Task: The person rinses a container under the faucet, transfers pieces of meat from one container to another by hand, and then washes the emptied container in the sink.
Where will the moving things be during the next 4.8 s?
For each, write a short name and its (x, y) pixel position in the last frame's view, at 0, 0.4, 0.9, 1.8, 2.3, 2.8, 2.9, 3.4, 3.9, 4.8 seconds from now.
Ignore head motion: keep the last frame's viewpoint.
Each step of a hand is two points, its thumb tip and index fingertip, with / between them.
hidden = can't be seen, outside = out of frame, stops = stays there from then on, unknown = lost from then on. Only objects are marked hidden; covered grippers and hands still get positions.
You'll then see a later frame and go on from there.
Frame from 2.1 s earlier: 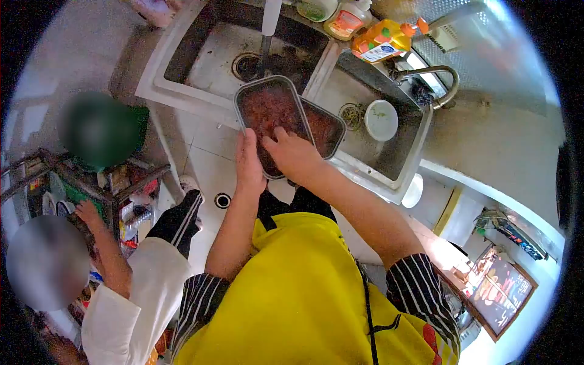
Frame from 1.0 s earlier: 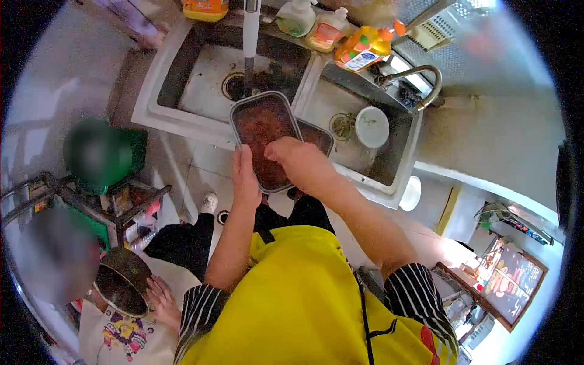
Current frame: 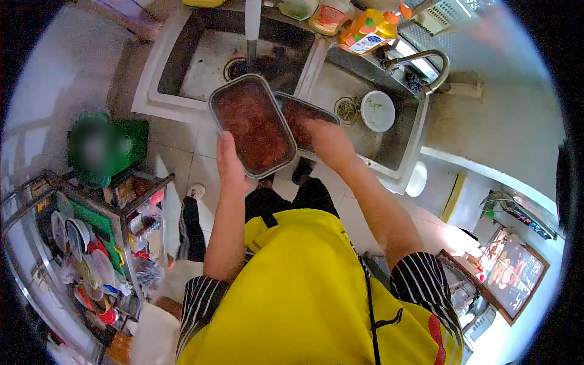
large rectangular clear food container: (253, 126) (262, 119) (279, 118) (273, 111) (255, 110) (256, 111) (257, 112) (262, 113) (266, 112) (245, 111)
left hand: (222, 131)/(234, 124) (236, 126)/(245, 117) (247, 122)/(259, 117) (248, 108)/(258, 107) (225, 107)/(237, 103) (228, 107)/(238, 106) (230, 108)/(241, 106) (235, 111)/(247, 108) (237, 107)/(247, 105) (216, 108)/(228, 106)
right hand: (315, 136)/(305, 126) (261, 136)/(252, 111) (266, 126)/(262, 115) (297, 109)/(291, 101) (300, 128)/(301, 113) (304, 118)/(305, 105) (284, 115)/(285, 98) (259, 131)/(257, 113) (255, 140)/(253, 134) (293, 119)/(291, 113)

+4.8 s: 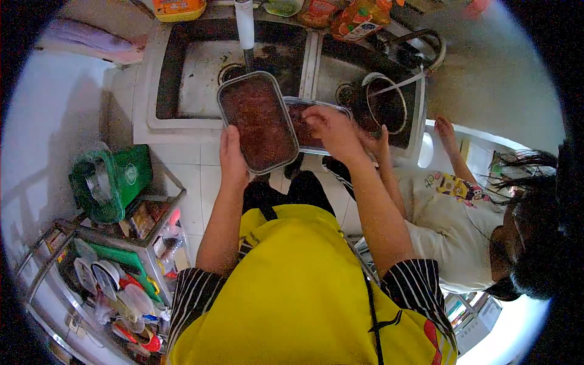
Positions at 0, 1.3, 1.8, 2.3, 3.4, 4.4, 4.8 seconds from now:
large rectangular clear food container: (258, 122) (283, 121) (271, 117) (263, 118) (276, 119) (274, 115) (263, 114)
left hand: (229, 125)/(239, 119) (256, 124)/(262, 116) (248, 118)/(256, 113) (236, 120)/(242, 115) (250, 120)/(251, 117) (248, 115)/(258, 111) (236, 118)/(243, 112)
right hand: (309, 122)/(304, 116) (271, 132)/(267, 126) (298, 130)/(285, 120) (321, 126)/(314, 117) (276, 152)/(274, 147) (322, 114)/(317, 111) (320, 133)/(318, 127)

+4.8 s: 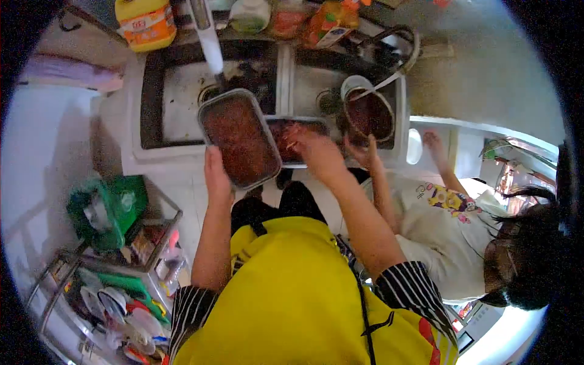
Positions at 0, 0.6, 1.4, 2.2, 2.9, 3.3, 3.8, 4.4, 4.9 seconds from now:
large rectangular clear food container: (240, 139) (260, 140) (259, 139) (240, 149) (253, 151) (255, 147) (257, 137) (254, 138) (249, 139)
left hand: (213, 147)/(221, 138) (235, 145)/(238, 136) (231, 145)/(238, 136) (210, 156)/(220, 143) (225, 157)/(229, 144) (226, 153)/(234, 142) (227, 144)/(235, 136) (226, 143)/(233, 134) (219, 143)/(230, 134)
right hand: (300, 150)/(298, 144) (258, 147)/(249, 124) (262, 164)/(260, 160) (304, 152)/(299, 143) (246, 143)/(240, 120) (257, 156)/(254, 147) (255, 170)/(253, 167) (272, 146)/(266, 144) (308, 144)/(306, 130)

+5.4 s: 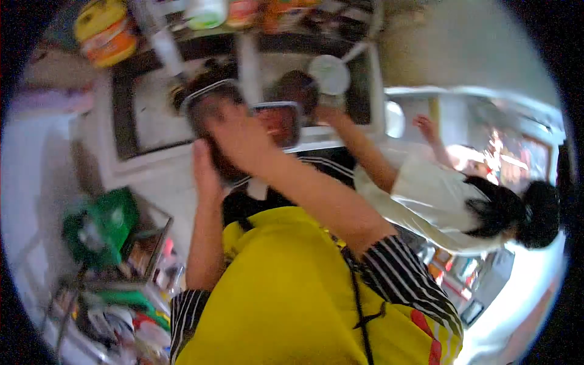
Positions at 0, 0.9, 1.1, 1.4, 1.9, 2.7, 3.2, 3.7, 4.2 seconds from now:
large rectangular clear food container: (224, 130) (220, 129) (214, 132) (215, 134) (227, 131) (214, 136) (214, 139) (223, 129) (225, 132)
handful of red meat pieces: hidden (243, 131) (257, 126) hidden hidden hidden hidden hidden hidden
left hand: (198, 142)/(212, 131) (191, 141)/(201, 132) (187, 142)/(196, 134) (187, 144)/(197, 135) (198, 141)/(209, 133) (185, 147)/(197, 136) (186, 150)/(198, 138) (198, 136)/(205, 128) (197, 140)/(208, 131)
right hand: (222, 134)/(214, 119) (246, 127)/(241, 122) (270, 123)/(263, 116) (275, 133)/(272, 124) (230, 164)/(225, 157) (277, 136)/(272, 125) (253, 152)/(243, 142) (233, 161)/(228, 155) (232, 166)/(226, 157)

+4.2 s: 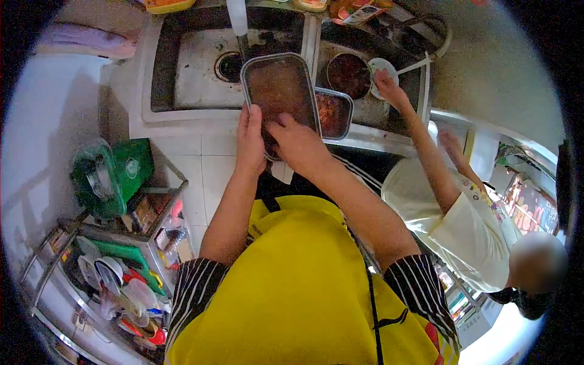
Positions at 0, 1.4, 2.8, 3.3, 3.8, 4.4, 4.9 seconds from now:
large rectangular clear food container: (280, 106) (265, 105) (281, 102) (314, 105) (352, 109) (359, 108) (367, 110)
left hand: (249, 106)/(261, 100) (234, 107)/(245, 100) (251, 101)/(254, 98) (287, 96)/(292, 94) (328, 89)/(336, 97) (336, 86)/(343, 95) (348, 86)/(356, 98)
right hand: (279, 142)/(275, 131) (340, 121)/(334, 108) (303, 123)/(296, 116) (327, 126)/(321, 111) (368, 123)/(364, 112) (372, 120)/(370, 110) (380, 121)/(378, 110)

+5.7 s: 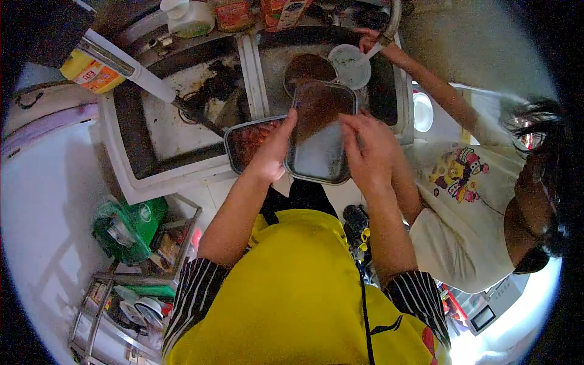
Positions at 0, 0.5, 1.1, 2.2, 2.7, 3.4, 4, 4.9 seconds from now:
large rectangular clear food container: (321, 131) (327, 132) (332, 135) (311, 141) (302, 133) (298, 135) (257, 135) (235, 154)
left hand: (294, 110)/(313, 114) (300, 109)/(317, 114) (304, 116)/(321, 119) (280, 132)/(288, 126) (269, 130)/(276, 121) (267, 135)/(265, 125) (221, 142)/(236, 130) (203, 166)/(217, 151)
right hand: (347, 129)/(344, 118) (354, 127)/(351, 117) (356, 134)/(355, 123) (322, 120)/(322, 114) (308, 123)/(308, 112) (301, 144)/(301, 136) (313, 151)/(311, 141) (261, 180)/(255, 172)

